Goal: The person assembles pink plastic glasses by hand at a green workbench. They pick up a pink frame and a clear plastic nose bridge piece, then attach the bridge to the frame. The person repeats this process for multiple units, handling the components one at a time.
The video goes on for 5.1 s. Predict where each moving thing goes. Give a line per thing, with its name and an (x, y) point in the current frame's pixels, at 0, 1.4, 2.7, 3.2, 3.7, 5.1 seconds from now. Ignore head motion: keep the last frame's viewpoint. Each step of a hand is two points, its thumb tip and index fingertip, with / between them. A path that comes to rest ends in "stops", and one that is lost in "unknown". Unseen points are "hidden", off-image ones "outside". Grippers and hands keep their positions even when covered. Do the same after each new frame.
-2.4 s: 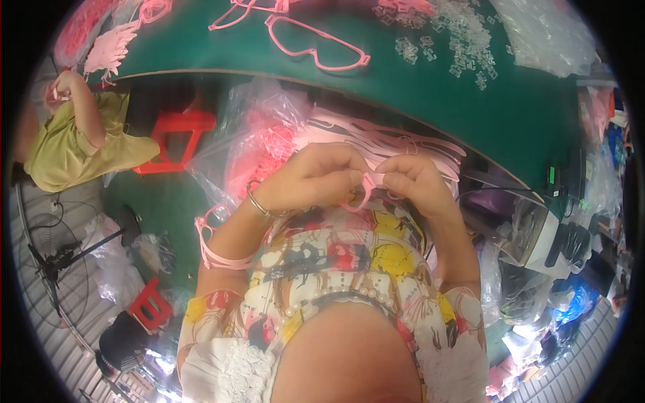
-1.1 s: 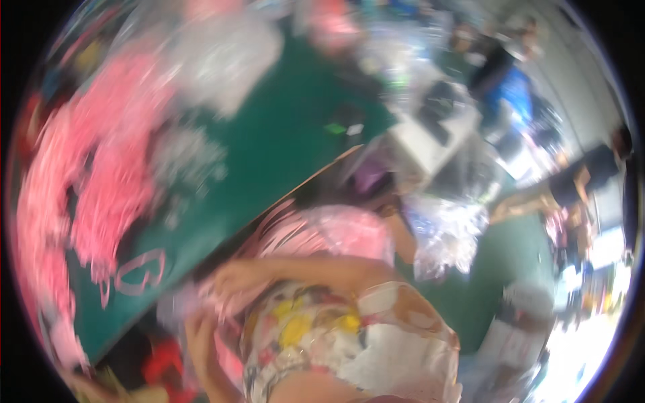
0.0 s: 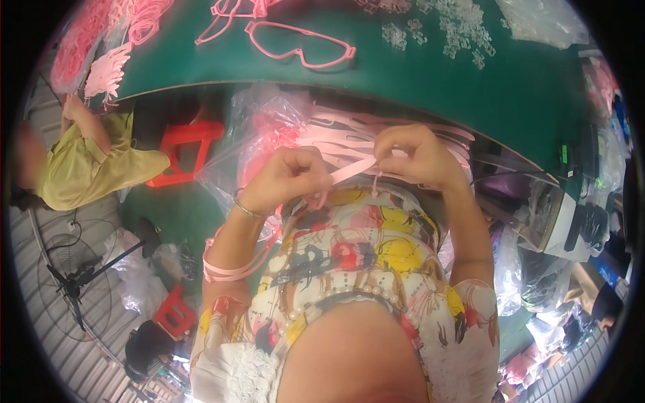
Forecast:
light pink strap: (352, 170) (384, 194) (367, 189) (356, 174) (352, 158) (358, 187)
clear plastic buckle: hidden hidden (357, 171) (355, 171) (352, 156) (356, 184)
left hand: (327, 180)/(323, 184) (361, 205)/(361, 205) (341, 192)/(350, 190) (347, 179)/(355, 162) (347, 162)/(354, 150) (355, 203)/(356, 194)
right hand: (380, 165)/(377, 161) (428, 45)/(433, 37) (370, 181)/(363, 178) (367, 171)/(369, 179) (360, 154)/(360, 148) (356, 173)/(361, 185)

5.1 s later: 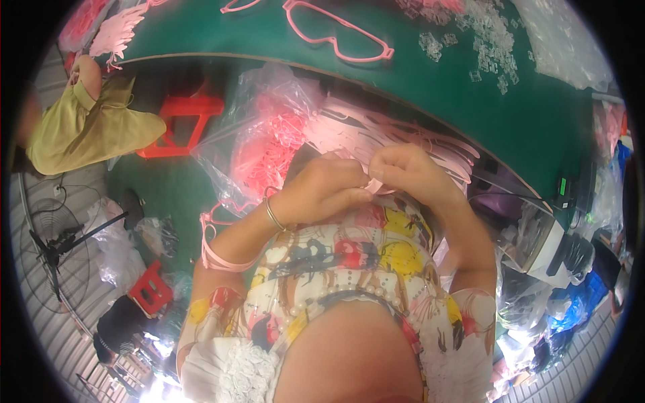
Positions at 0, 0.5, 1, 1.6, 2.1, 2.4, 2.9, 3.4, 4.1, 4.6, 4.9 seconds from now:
pink goggle frame: hidden hidden hidden (345, 183) (337, 138) (359, 128) (421, 135) (382, 119) (441, 139) (423, 150) (415, 149)
light pink strap: (373, 185) (371, 164) (371, 182) (349, 163) (375, 151) (383, 160) (346, 153) (324, 115) (381, 141) (388, 135) (387, 135)
clear plastic buckle: (371, 182) (363, 163) (371, 181) (351, 161) (381, 146) (433, 155) hidden hidden hidden hidden hidden
left hand: (368, 201)/(369, 193) (355, 170)/(352, 165) (365, 194)/(362, 184) (345, 159)/(349, 175) (300, 137)/(302, 118) (324, 131)/(346, 132) (265, 122)/(269, 115) (324, 100)/(347, 106) (372, 112)/(386, 132) (377, 111)/(392, 134) (402, 142)/(397, 130)
right hand: (373, 171)/(375, 184) (377, 171)/(376, 174) (370, 173)/(374, 185) (363, 160)/(361, 154) (387, 144)/(381, 142) (432, 150)/(423, 154) (488, 169)/(471, 163) (423, 165)/(413, 162) (430, 166)/(458, 121) (414, 178)/(438, 128) (406, 170)/(435, 128)

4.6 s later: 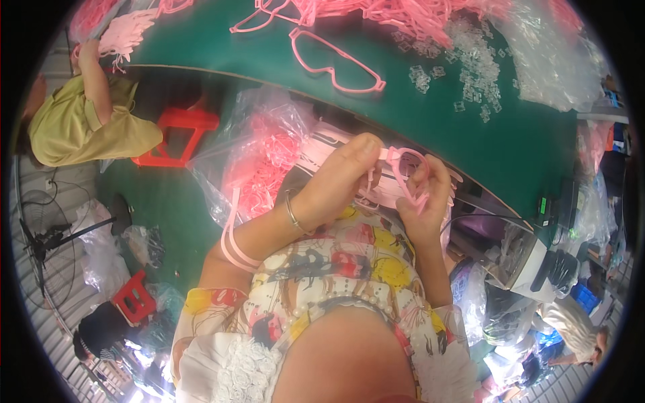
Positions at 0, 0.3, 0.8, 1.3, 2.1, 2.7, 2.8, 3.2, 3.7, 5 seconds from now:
pink goggle frame: (408, 175) (401, 174) (391, 183) (416, 197) (423, 204) hidden hidden hidden hidden hidden
light pink strap: (377, 161) (377, 162) (379, 165) (383, 182) (395, 186) (395, 199) (396, 200) (403, 200) (399, 201) (396, 219)
left hand: (369, 140)/(381, 160) (389, 168)/(386, 157) (373, 155)/(378, 155) (361, 181)/(357, 195) (381, 168)/(375, 189) (414, 159)/(413, 149) (440, 128)/(441, 116) (450, 105)/(453, 100) (445, 112)/(454, 105) (393, 207)/(407, 199)
right hand: (399, 200)/(423, 156) (392, 194)/(420, 155) (388, 195)/(390, 156) (415, 211)/(409, 178) (412, 210)/(415, 210) (412, 209)/(415, 209) (415, 209)/(417, 209) (421, 212)/(423, 212) (419, 212)/(423, 212) (414, 209)/(413, 210)

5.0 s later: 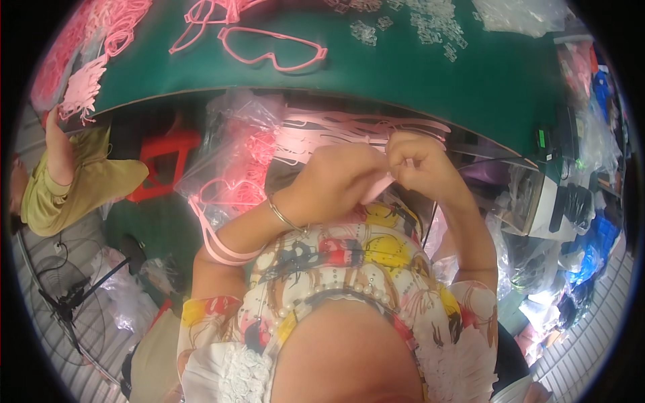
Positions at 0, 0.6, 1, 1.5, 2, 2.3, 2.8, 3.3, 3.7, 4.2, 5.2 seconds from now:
pink goggle frame: hidden hidden hidden (399, 171) (398, 166) (394, 177) (386, 160) (273, 115) (221, 150) (242, 183) hidden
light pink strap: (378, 188) (380, 189) (376, 181) (377, 167) (371, 162) (361, 174) (364, 172) (289, 160) (225, 188) (267, 207) (232, 254)
clear plastic buckle: hidden (381, 182) (378, 178) (375, 164) (371, 160) (362, 172) (364, 172) (269, 126) hidden hidden hidden
pink goggle frame: (273, 49) (273, 49) (273, 49) (273, 49) (273, 49) (273, 49) (273, 49) (273, 49) (273, 49) (253, 43) (326, 175)
left hand: (371, 176)/(383, 164) (376, 188)/(374, 198) (371, 174)/(373, 182) (363, 164)/(366, 169) (360, 164)/(360, 163) (354, 173)/(352, 180) (356, 176)/(353, 165) (276, 144)/(291, 126) (299, 157)/(316, 142) (374, 203)/(389, 191) (311, 163)/(325, 156)
right hand: (397, 172)/(396, 174) (389, 177)/(390, 178) (386, 179)/(389, 175) (373, 178)/(373, 155) (375, 167)/(374, 156) (369, 176)/(367, 169) (371, 177)/(367, 165) (321, 175)/(311, 142) (235, 201)/(218, 187) (286, 87)/(263, 70) (423, 145)/(427, 137)

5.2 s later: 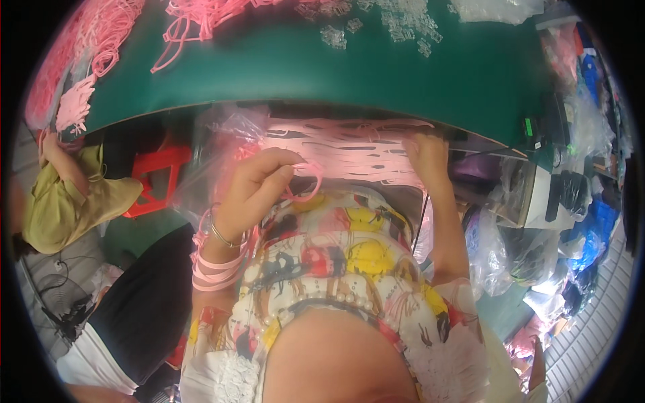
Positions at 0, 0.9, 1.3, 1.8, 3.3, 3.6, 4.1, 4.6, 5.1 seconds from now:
light pink strap: (217, 264) (216, 259) (214, 263) (210, 264) (201, 266) (202, 267) (205, 265) stops
pink goggle frame: (304, 182) (332, 183) (328, 191) (316, 195) (274, 202) (275, 205) (275, 206) hidden hidden
light pink strap: hidden (409, 157) (341, 163) (329, 170) (305, 169) (309, 170) (310, 168) (323, 182) (324, 183)
left hand: (288, 171)/(302, 164) (320, 177)/(330, 173) (312, 177)/(324, 176) (304, 177)/(315, 179) (282, 183)/(284, 185) (280, 188)/(279, 191) (282, 187)/(282, 190) (308, 190)/(309, 195) (311, 193)/(310, 195)
right hand: (407, 145)/(411, 137) (421, 161)/(414, 151) (361, 172)/(355, 169) (346, 171)/(342, 176) (332, 163)/(324, 154) (335, 160)/(326, 150) (335, 156)/(328, 146) (356, 52)/(364, 38) (345, 46)/(351, 30)

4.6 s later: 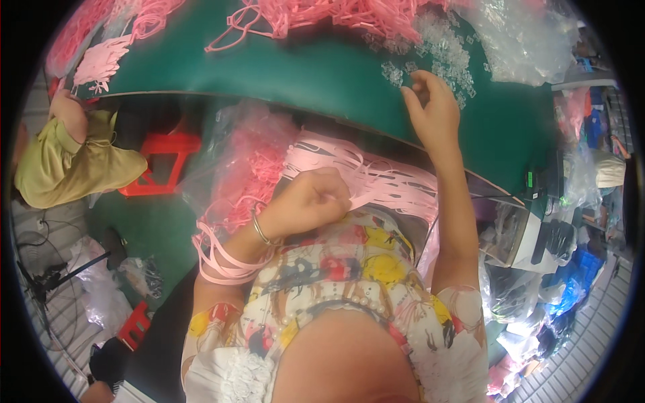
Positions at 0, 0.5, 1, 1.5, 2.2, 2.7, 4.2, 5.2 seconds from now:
light pink strap: (230, 258) (229, 259) (229, 260) (233, 251) (246, 203) (244, 200) (229, 253) (231, 265)
light pink strap: (359, 200) (359, 202) (359, 204) (368, 189) (408, 143) (409, 144) (367, 181) (360, 203)
clear plastic buckle: hidden hidden hidden (422, 83) (404, 127) (399, 130) (365, 167) (356, 193)
left hand: (344, 205)/(343, 210) (346, 209)/(344, 210) (345, 207)/(345, 212) (355, 198)/(351, 196) (396, 144)/(394, 146) (390, 147)/(389, 148) (355, 184)/(355, 182) (348, 198)/(354, 192)
right hand: (406, 91)/(414, 80) (396, 82)/(404, 69) (407, 72)/(409, 69) (428, 86)/(426, 83) (406, 124)/(401, 114) (404, 118)/(398, 110) (372, 164)/(368, 160) (366, 192)/(359, 191)

